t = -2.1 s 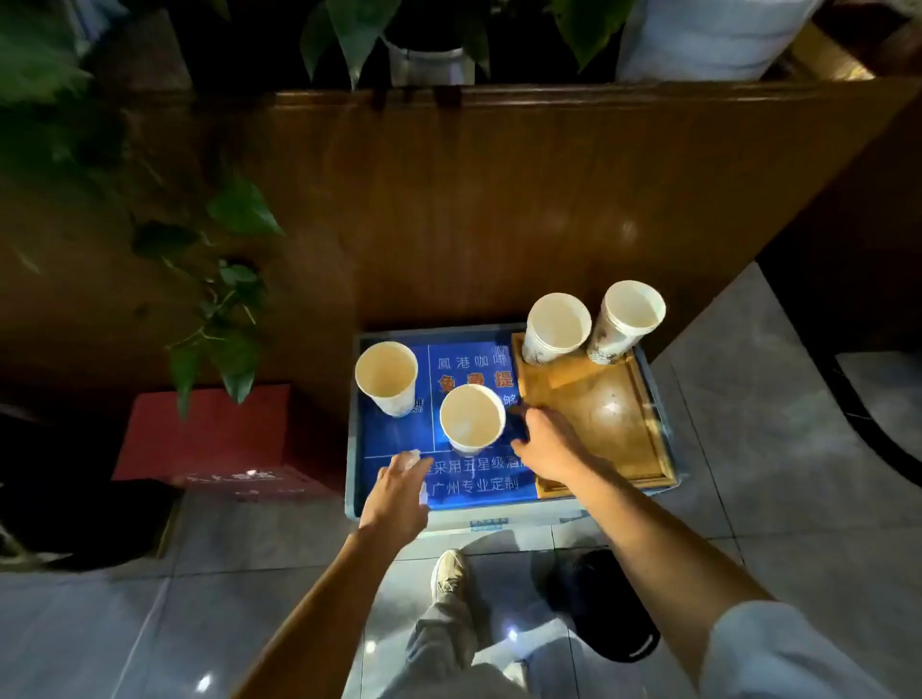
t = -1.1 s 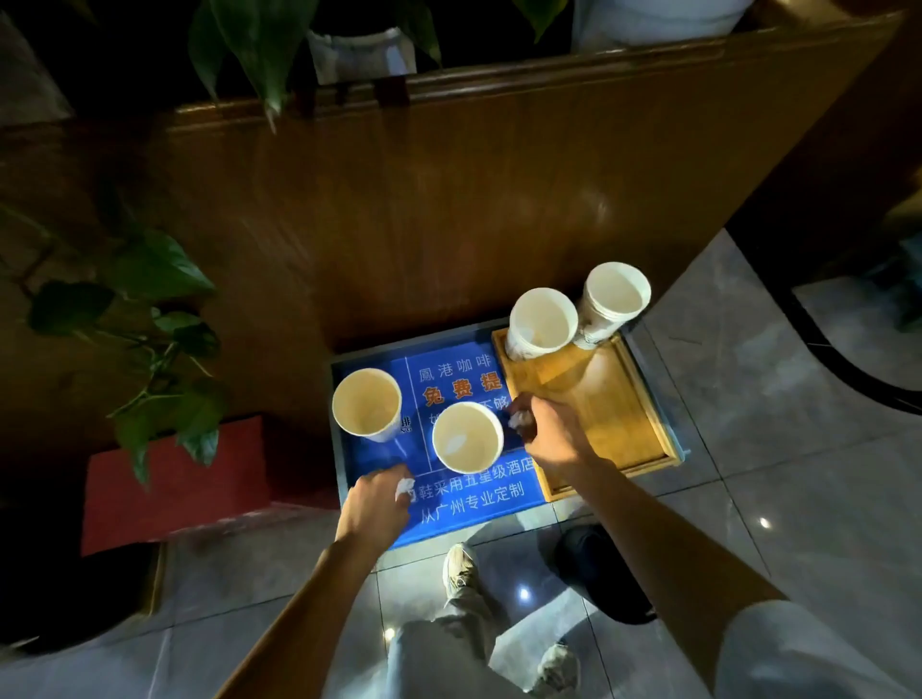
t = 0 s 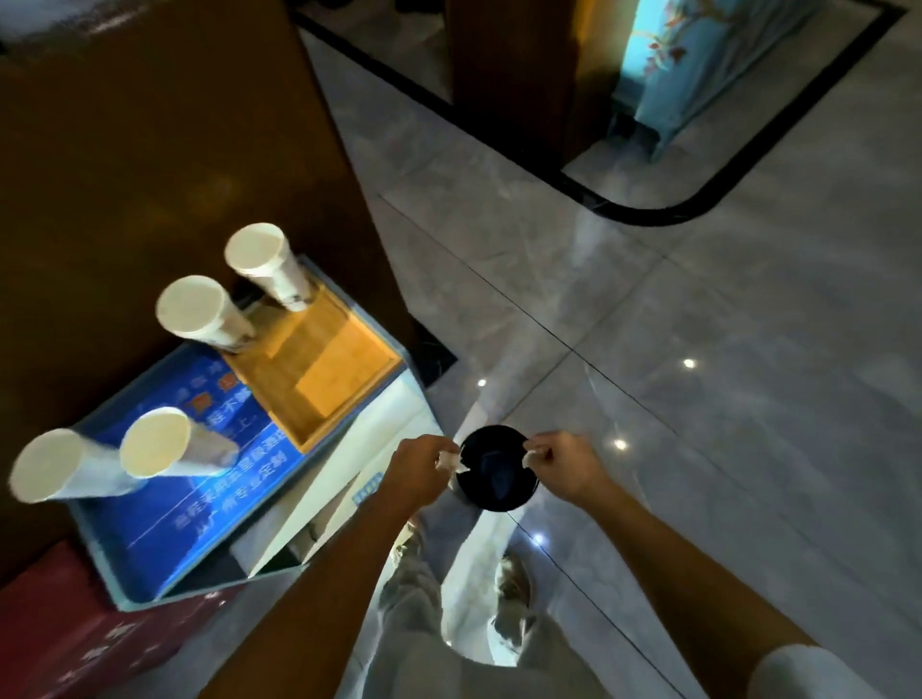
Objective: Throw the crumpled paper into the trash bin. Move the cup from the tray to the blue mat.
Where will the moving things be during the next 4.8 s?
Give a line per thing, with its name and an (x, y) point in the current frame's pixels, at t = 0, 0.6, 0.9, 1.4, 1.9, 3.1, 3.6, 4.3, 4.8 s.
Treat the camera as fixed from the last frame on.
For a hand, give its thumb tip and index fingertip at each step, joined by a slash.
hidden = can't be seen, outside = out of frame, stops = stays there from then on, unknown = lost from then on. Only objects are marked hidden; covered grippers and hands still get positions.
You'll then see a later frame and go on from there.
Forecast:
crumpled white paper: (451, 463) (492, 443) (488, 463) (488, 485) (478, 483) (478, 483) (478, 483) hidden hidden
crumpled white paper: (532, 458) (532, 473) (510, 483) (498, 497) (487, 490) (487, 490) (487, 490) hidden hidden
white printed paper cup: (205, 313) (205, 313) (205, 313) (205, 313) (205, 313) (205, 313) (205, 313) (205, 313) (221, 301)
left hand: (448, 466)/(457, 452) (492, 437)/(496, 430) (484, 459)/(488, 453) (485, 480)/(488, 477) (490, 486)/(491, 483) (406, 680)/(396, 668) (355, 633)/(352, 619) (205, 363)/(205, 334) (213, 327)/(201, 256)
right hand: (536, 456)/(527, 455) (534, 464)/(528, 458) (513, 471)/(509, 466) (503, 486)/(506, 482) (504, 491)/(503, 489) (529, 644)/(538, 644) (490, 610)/(499, 603) (262, 385)/(269, 367) (237, 294)/(221, 224)

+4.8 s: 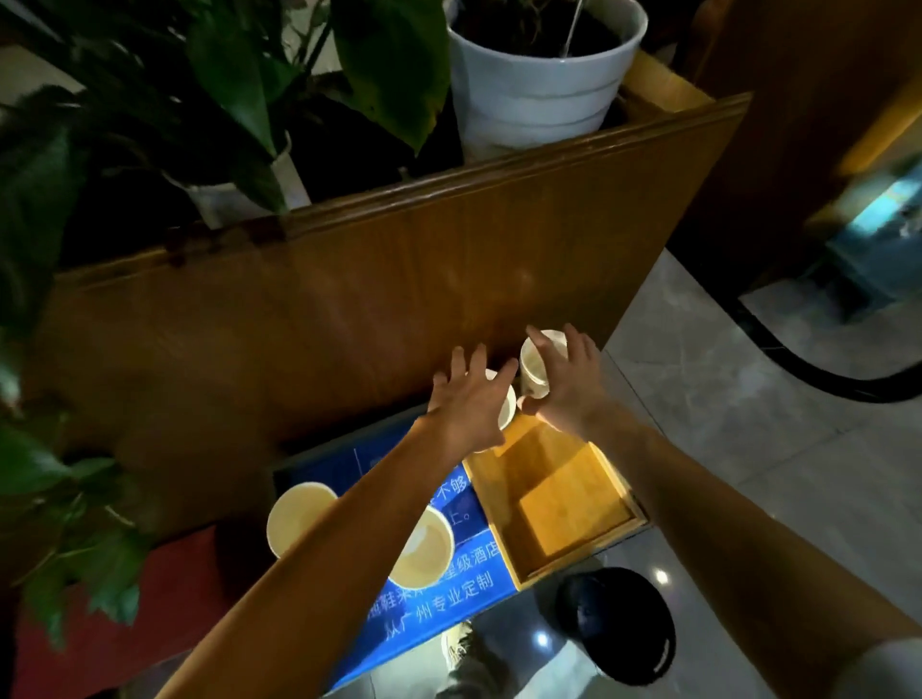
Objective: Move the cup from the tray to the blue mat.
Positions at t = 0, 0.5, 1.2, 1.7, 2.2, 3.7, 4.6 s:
white printed paper cup: (497, 401) (502, 404) (462, 435) (296, 533) (269, 523) (333, 622) (359, 608)
white printed paper cup: (542, 362) (538, 367) (543, 405) (457, 501) (405, 528) (422, 584) (424, 567)
left hand: (500, 438)/(510, 359) (494, 446)/(513, 381) (502, 486)/(469, 407) (336, 595)/(277, 512) (292, 583)/(255, 499) outside/(327, 574) (379, 688)/(357, 580)
right hand: (522, 403)/(533, 328) (522, 396)/(525, 334) (549, 439)/(551, 369) (467, 570)/(449, 480) (404, 598)/(370, 512) (397, 682)/(407, 551) (386, 585)/(414, 512)

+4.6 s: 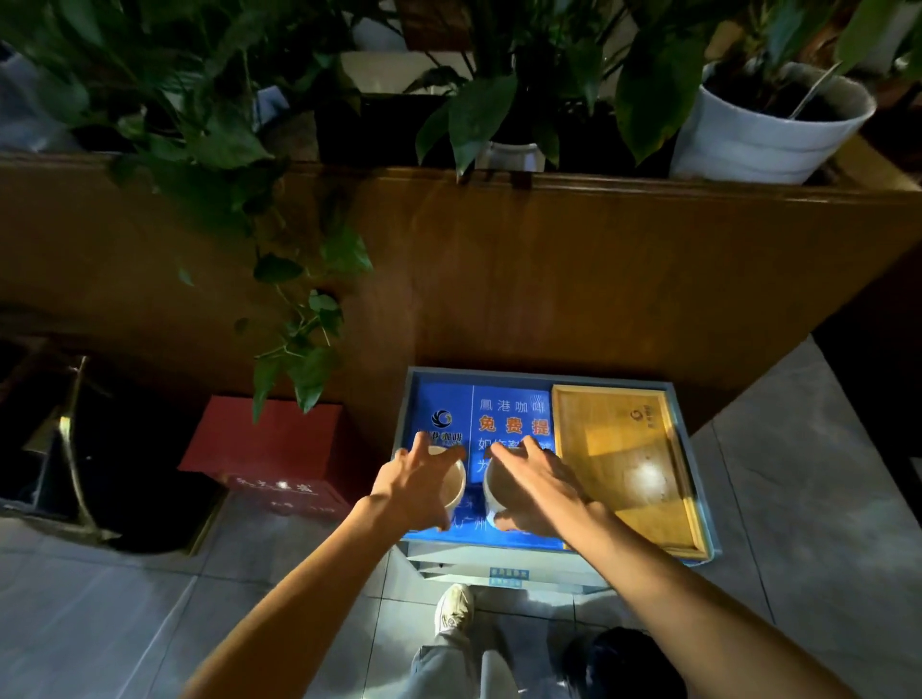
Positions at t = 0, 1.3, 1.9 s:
white printed paper cup: (447, 481) (434, 350) (437, 355)
white printed paper cup: (500, 486) (475, 354) (473, 356)
left hand: (448, 529)/(460, 452) (440, 387)/(448, 325) (439, 372)/(447, 335)
right hand: (478, 466)/(512, 437) (450, 387)/(479, 329) (474, 373)/(476, 347)

